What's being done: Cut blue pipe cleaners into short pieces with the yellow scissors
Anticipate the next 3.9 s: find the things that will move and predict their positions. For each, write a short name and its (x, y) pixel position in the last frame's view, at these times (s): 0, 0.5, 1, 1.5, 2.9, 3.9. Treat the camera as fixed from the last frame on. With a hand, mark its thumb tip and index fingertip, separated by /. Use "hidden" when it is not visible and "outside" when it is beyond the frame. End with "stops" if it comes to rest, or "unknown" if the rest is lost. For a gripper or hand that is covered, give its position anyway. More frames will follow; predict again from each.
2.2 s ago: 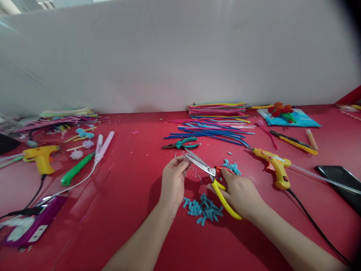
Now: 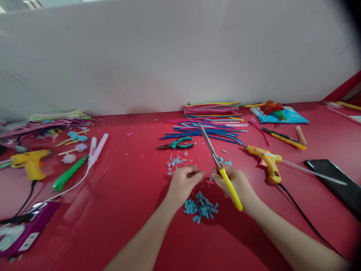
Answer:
yellow-handled scissors: (221, 168) (215, 173) (208, 174) (209, 173) (223, 164) (221, 169)
short light-blue pipe cleaner piece: (212, 177) (195, 163) (181, 158) (181, 157) (210, 178) hidden
left hand: (185, 173)/(186, 178) (176, 167)/(176, 164) (165, 161)/(165, 159) (165, 160)/(166, 159) (190, 179)/(192, 182) (189, 178)/(190, 178)

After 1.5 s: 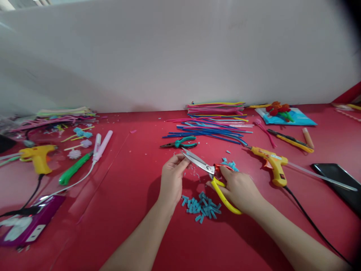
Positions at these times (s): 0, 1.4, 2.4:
yellow-handled scissors: (213, 174) (229, 165) (226, 170)
short light-blue pipe cleaner piece: (186, 157) (214, 178) hidden
left hand: (170, 159)/(170, 157) (194, 178)/(196, 182) (193, 178)/(194, 178)
right hand: (195, 180)/(204, 180) (198, 173)/(197, 174) (196, 175)/(201, 178)

